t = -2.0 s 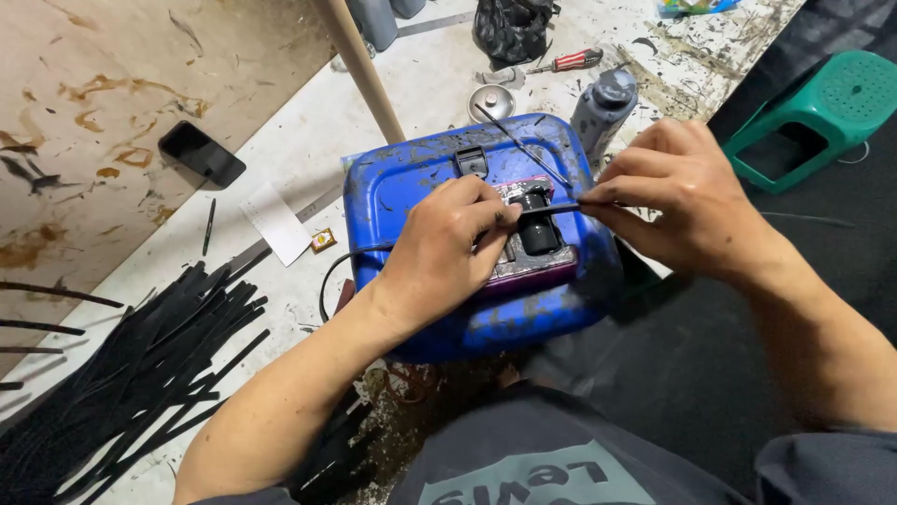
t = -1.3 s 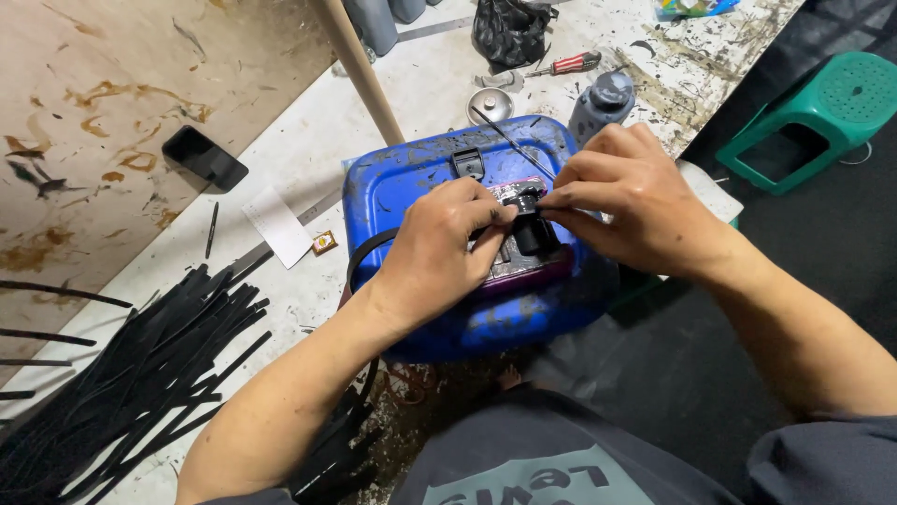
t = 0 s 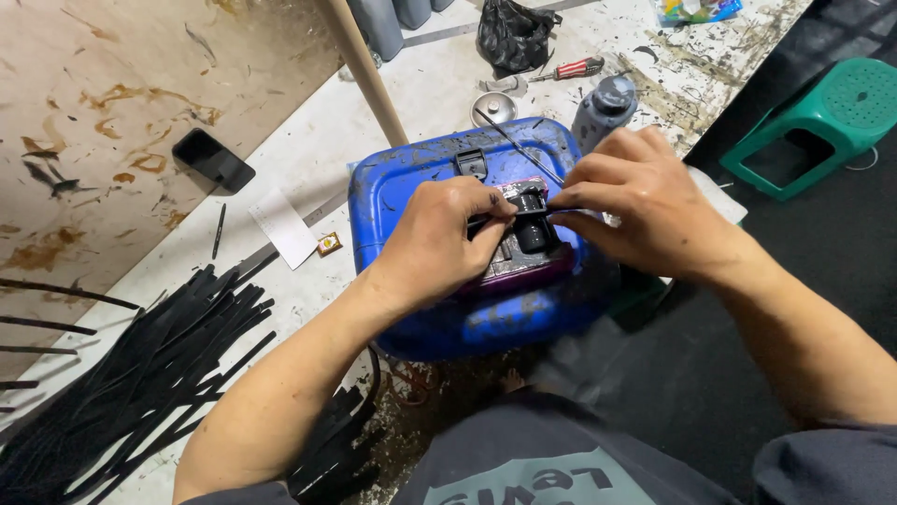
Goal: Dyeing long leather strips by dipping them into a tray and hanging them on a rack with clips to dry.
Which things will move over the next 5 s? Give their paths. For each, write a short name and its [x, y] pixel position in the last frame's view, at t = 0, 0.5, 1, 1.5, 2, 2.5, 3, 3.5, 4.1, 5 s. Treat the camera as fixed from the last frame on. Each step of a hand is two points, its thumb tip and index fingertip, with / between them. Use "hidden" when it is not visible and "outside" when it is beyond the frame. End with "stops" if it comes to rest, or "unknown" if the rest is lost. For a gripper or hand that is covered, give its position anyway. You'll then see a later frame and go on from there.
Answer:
long black leather strip: [533, 212] [530, 210] [530, 213] [534, 214] [539, 214] [530, 216] [524, 214] [551, 209] [543, 210] [552, 205]
right hand: [552, 222]/[553, 204] [549, 213]/[550, 203] [551, 214]/[560, 207] [556, 215]/[567, 210] [571, 216]/[579, 203] [548, 215]/[566, 209] [535, 218]/[537, 205] [601, 204]/[614, 197] [579, 208]/[588, 200] [596, 198]/[611, 190]

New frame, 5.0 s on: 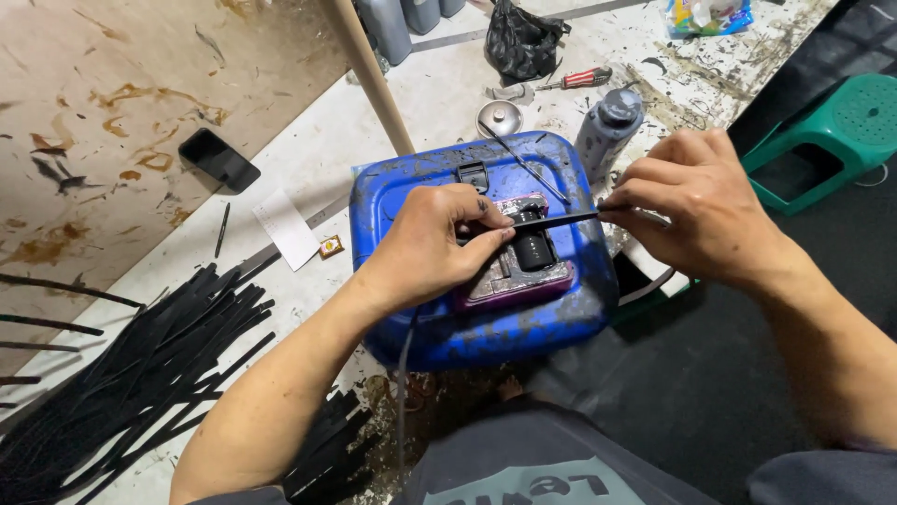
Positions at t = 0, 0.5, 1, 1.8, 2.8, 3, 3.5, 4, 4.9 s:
long black leather strip: [555, 220] [526, 226] [536, 223] [526, 225] [528, 228] [555, 223] [536, 225] [560, 221] [598, 204]
left hand: [508, 233]/[508, 232] [511, 233]/[513, 232] [507, 232]/[509, 231] [505, 232]/[512, 233] [511, 235]/[511, 235] [510, 232]/[507, 234] [510, 238]/[514, 233] [509, 232]/[512, 239] [557, 216]/[559, 214]
right hand: [600, 214]/[615, 207] [538, 228]/[545, 221] [560, 237]/[561, 210] [539, 234]/[538, 216] [542, 225]/[558, 219] [593, 222]/[600, 212] [554, 224]/[562, 220] [581, 216]/[595, 210] [625, 189]/[653, 188]

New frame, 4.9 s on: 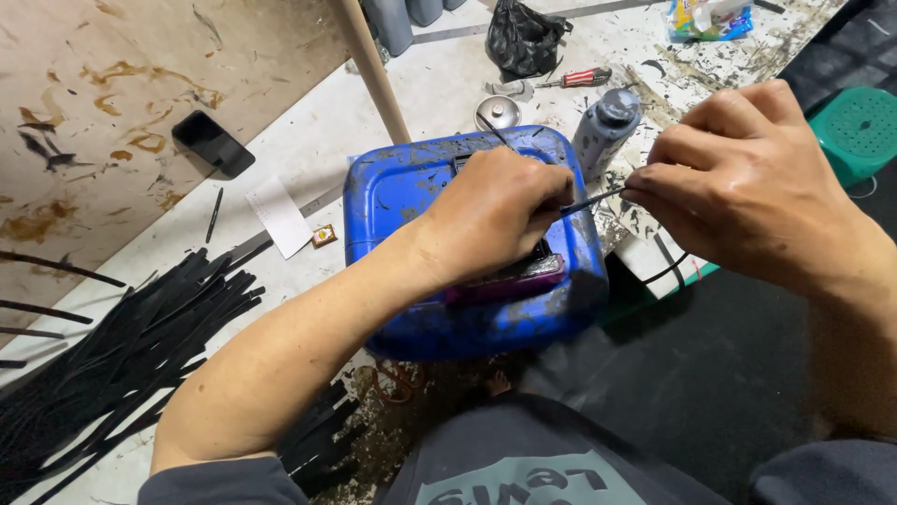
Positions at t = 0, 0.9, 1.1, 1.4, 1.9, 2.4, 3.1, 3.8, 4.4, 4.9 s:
long black leather strip: [594, 199] [586, 197] [607, 196] [669, 210] [607, 359] [519, 497] outside outside outside outside
left hand: [553, 210]/[555, 207] [545, 213]/[556, 212] [559, 209]/[565, 209] [628, 229]/[631, 209] [627, 385]/[620, 408] outside outside outside outside outside
right hand: [622, 185]/[649, 186] [598, 174]/[655, 202] [626, 181]/[684, 199] [700, 224]/[729, 258] [635, 392]/[654, 385] [575, 478]/[544, 483] outside outside outside outside

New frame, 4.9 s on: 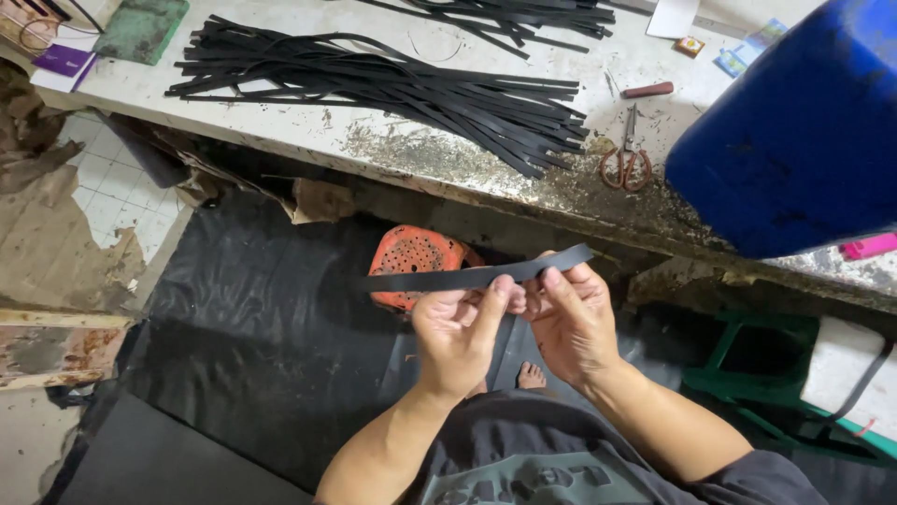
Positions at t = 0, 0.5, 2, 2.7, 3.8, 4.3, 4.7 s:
long black leather strip: [484, 276] [466, 280] [364, 307] [351, 316] [348, 291] [263, 317] [234, 327]
left hand: [507, 284]/[511, 292] [451, 295]/[457, 303] [348, 327]/[370, 328] [336, 336]/[360, 344] [285, 345]/[310, 359] [267, 329]/[282, 332] [248, 328]/[262, 332]
right hand: [549, 273]/[544, 272] [536, 266]/[534, 265] [423, 285]/[425, 299] [420, 287]/[427, 302] [516, 185]/[525, 185] [390, 228]/[408, 235] [340, 248]/[360, 256]

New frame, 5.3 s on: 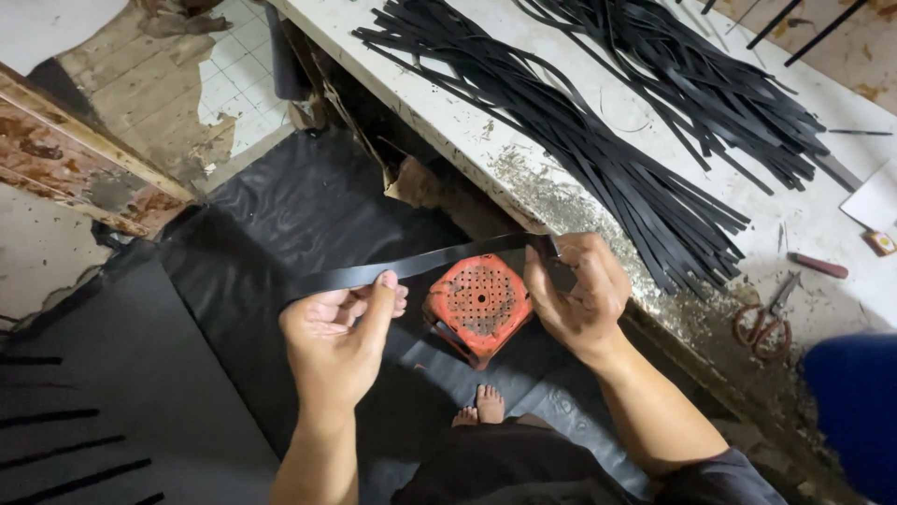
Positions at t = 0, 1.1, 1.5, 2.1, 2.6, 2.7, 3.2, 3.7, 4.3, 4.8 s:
long black leather strip: [392, 268] [449, 94] [466, 69] outside outside outside hidden outside hidden hidden
left hand: [389, 281]/[394, 292] [426, 106]/[428, 123] [437, 82]/[436, 94] outside outside outside outside outside unknown
right hand: [535, 249]/[559, 265] [584, 74]/[616, 66] [584, 39]/[600, 52] outside unknown

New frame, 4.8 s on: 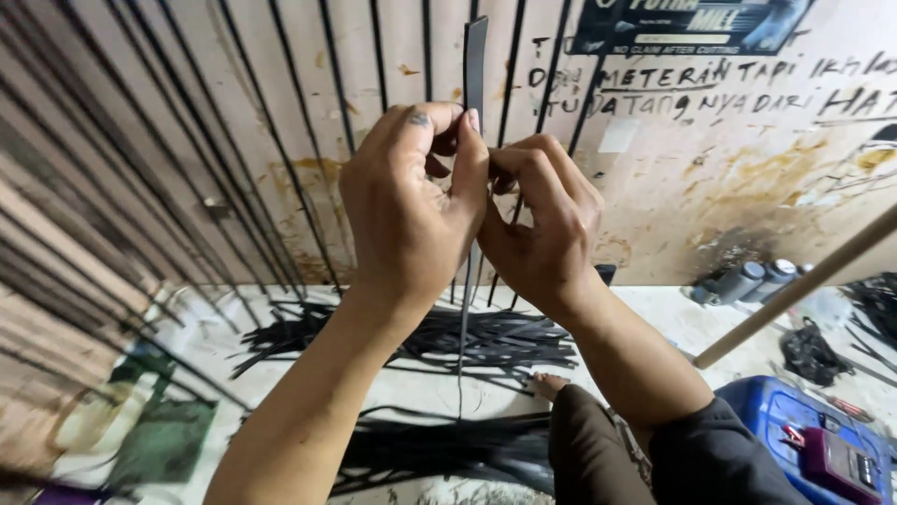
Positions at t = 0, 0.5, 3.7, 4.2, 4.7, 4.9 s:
long black leather strip: [469, 274] [553, 183] [645, 92] [626, 122] [606, 153] [606, 153]
left hand: [468, 120]/[459, 126] [570, 86]/[567, 92] [675, 6]/[668, 2] [654, 52]/[641, 33] [649, 88]/[636, 57] [643, 104]/[638, 68]
right hand: [487, 167]/[489, 169] [653, 112]/[671, 108] unknown

